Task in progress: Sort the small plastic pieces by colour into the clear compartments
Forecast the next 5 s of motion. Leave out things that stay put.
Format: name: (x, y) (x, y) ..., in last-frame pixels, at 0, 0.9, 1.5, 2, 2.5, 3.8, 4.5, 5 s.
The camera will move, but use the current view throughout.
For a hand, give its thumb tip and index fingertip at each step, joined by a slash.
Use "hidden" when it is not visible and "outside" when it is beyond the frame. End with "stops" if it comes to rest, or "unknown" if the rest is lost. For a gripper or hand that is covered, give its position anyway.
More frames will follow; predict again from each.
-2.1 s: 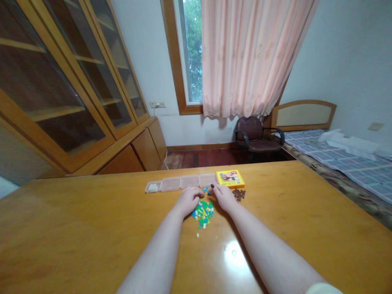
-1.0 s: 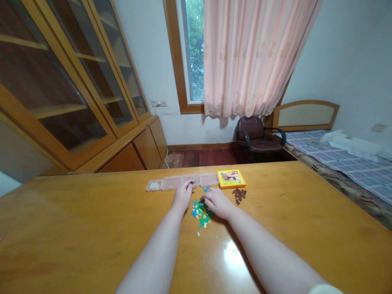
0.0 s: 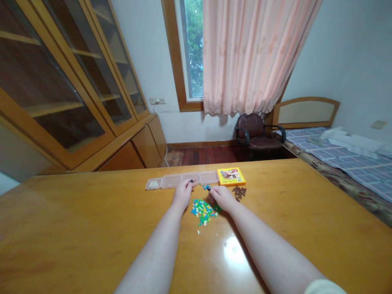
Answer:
pile of small multicoloured plastic pieces: (204, 211) (204, 211) (204, 211) (204, 211) (204, 211) (204, 211) (210, 210) (217, 208)
left hand: (191, 182)/(195, 181) (203, 197)/(205, 203) (203, 196)/(207, 195) (197, 188)/(195, 199) (193, 196)/(193, 197) (192, 202)/(198, 200) (211, 212)/(201, 194) (217, 206)/(209, 192)
right hand: (209, 191)/(210, 201) (209, 192)/(210, 202) (211, 186)/(210, 192) (205, 194)/(204, 199) (214, 189)/(213, 197) (215, 197)/(210, 194) (217, 189)/(214, 195) (223, 184)/(219, 189)

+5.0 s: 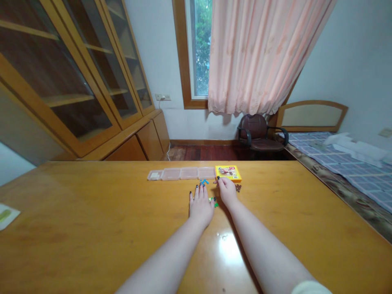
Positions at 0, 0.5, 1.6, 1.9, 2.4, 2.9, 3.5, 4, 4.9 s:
pile of small multicoloured plastic pieces: (212, 202) (212, 205) (202, 206) stops
left hand: (212, 200)/(206, 187) (214, 213)/(217, 196) (187, 194)/(193, 194) (190, 198)/(197, 198) (190, 201)/(199, 200) (194, 198)/(202, 190) (194, 198)/(202, 191) (194, 198)/(201, 192) (190, 195)/(198, 198)
right hand: (219, 180)/(215, 185) (220, 179)/(216, 184) (208, 190)/(203, 191) (208, 190)/(204, 197) (212, 185)/(208, 195) (211, 186)/(207, 195) (208, 189)/(205, 197) stops

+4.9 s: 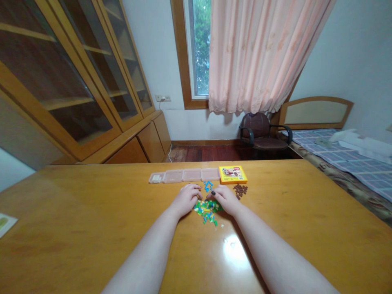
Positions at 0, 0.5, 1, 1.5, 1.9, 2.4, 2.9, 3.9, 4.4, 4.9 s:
right hand: (211, 192)/(208, 199) (213, 188)/(210, 196) (212, 191)/(210, 200) (213, 189)/(210, 198) (213, 190)/(210, 199) (212, 189)/(210, 198) (209, 193)/(208, 198) (214, 187)/(212, 194) (212, 189)/(210, 195) (207, 204)/(203, 204)

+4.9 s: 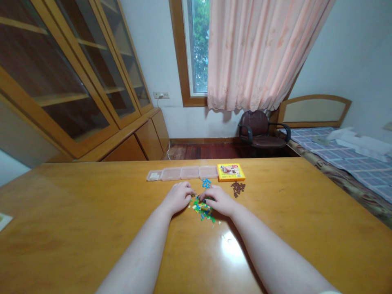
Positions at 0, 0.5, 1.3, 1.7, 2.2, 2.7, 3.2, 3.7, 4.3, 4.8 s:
left hand: (189, 195)/(196, 196) (189, 196)/(193, 200) (192, 196)/(201, 197) (190, 195)/(199, 193) (191, 194)/(199, 193) (198, 206)/(211, 204) (195, 203)/(205, 202) (197, 204)/(207, 201) (194, 199)/(201, 199) (196, 205)/(205, 208)
right hand: (204, 202)/(200, 202) (205, 201)/(199, 202) (212, 188)/(205, 188) (209, 195)/(202, 196) (212, 187)/(211, 193) (212, 186)/(212, 196) (213, 186)/(212, 196) (210, 190)/(212, 202) (208, 189)/(208, 198) (203, 199)/(205, 209)

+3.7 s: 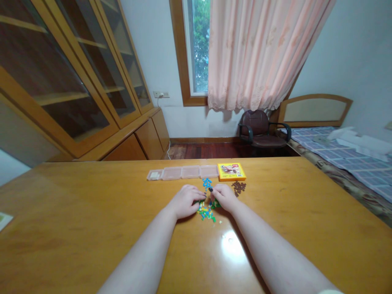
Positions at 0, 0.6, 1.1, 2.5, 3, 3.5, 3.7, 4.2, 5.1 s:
left hand: (198, 203)/(208, 201) (195, 198)/(202, 199) (197, 204)/(206, 208) (198, 202)/(201, 186) (193, 194)/(201, 195) (191, 198)/(195, 207) (193, 200)/(198, 207) (194, 197)/(203, 200) (190, 191)/(197, 195)
right hand: (211, 190)/(213, 201) (209, 189)/(209, 197) (204, 199)/(206, 209) (206, 194)/(205, 201) (206, 195)/(206, 203) (208, 189)/(210, 197) (209, 189)/(210, 197) (206, 196)/(205, 203) (202, 205)/(205, 212)

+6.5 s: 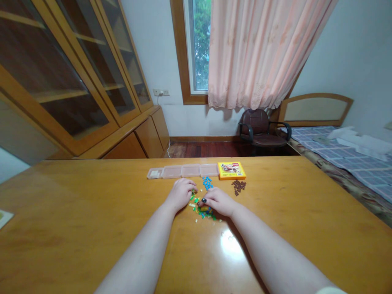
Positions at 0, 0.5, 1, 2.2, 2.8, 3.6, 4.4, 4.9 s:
left hand: (190, 190)/(198, 192) (204, 205)/(211, 205) (204, 205)/(206, 206) (202, 218)/(199, 208) (200, 194)/(203, 193) (193, 195)/(200, 196) (193, 194)/(198, 196) (195, 195)/(204, 193)
right hand: (202, 201)/(200, 207) (214, 181)/(210, 188) (211, 187)/(209, 196) (209, 189)/(207, 198) (209, 190)/(209, 200) (208, 189)/(209, 199) (206, 193)/(204, 199) (207, 192)/(207, 202)

